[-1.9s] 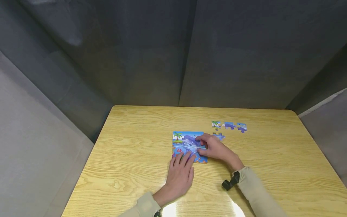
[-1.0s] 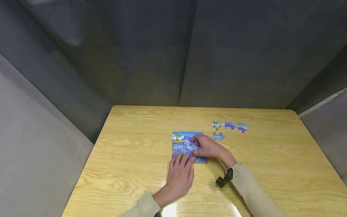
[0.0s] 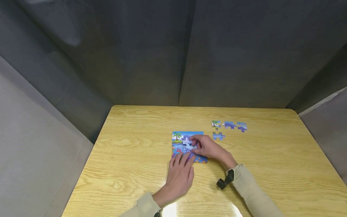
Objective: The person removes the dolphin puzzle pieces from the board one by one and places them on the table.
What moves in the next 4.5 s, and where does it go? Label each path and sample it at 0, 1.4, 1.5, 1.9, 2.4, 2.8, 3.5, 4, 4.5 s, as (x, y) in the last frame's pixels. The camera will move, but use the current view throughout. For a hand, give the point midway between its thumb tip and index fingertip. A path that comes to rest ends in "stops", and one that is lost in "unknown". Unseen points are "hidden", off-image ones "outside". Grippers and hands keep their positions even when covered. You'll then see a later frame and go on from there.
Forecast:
dolphin face puzzle piece: (188, 143) (208, 141) (212, 140) (225, 136) (230, 137) stops
right hand: (195, 144) (215, 141) (218, 141) (231, 137) (236, 137) (237, 137) (236, 136) (213, 144) (205, 145)

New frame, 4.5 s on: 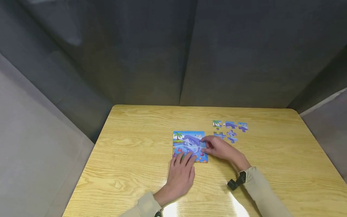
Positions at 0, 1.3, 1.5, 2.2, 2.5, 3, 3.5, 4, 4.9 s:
blue wave puzzle piece: (201, 146) (201, 146) (201, 145) (214, 142) (222, 141) (239, 137) (245, 137) stops
right hand: (206, 145) (204, 146) (205, 147) (221, 143) (229, 141) (245, 137) (250, 137) (251, 138) (244, 140)

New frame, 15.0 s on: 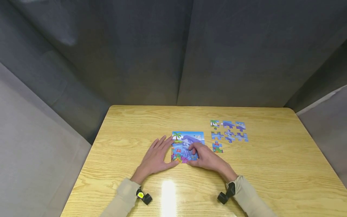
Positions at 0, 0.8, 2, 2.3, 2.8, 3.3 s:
pink coral puzzle piece: (188, 157) (189, 157) (231, 149) stops
right hand: (193, 156) (196, 157) (238, 149) stops

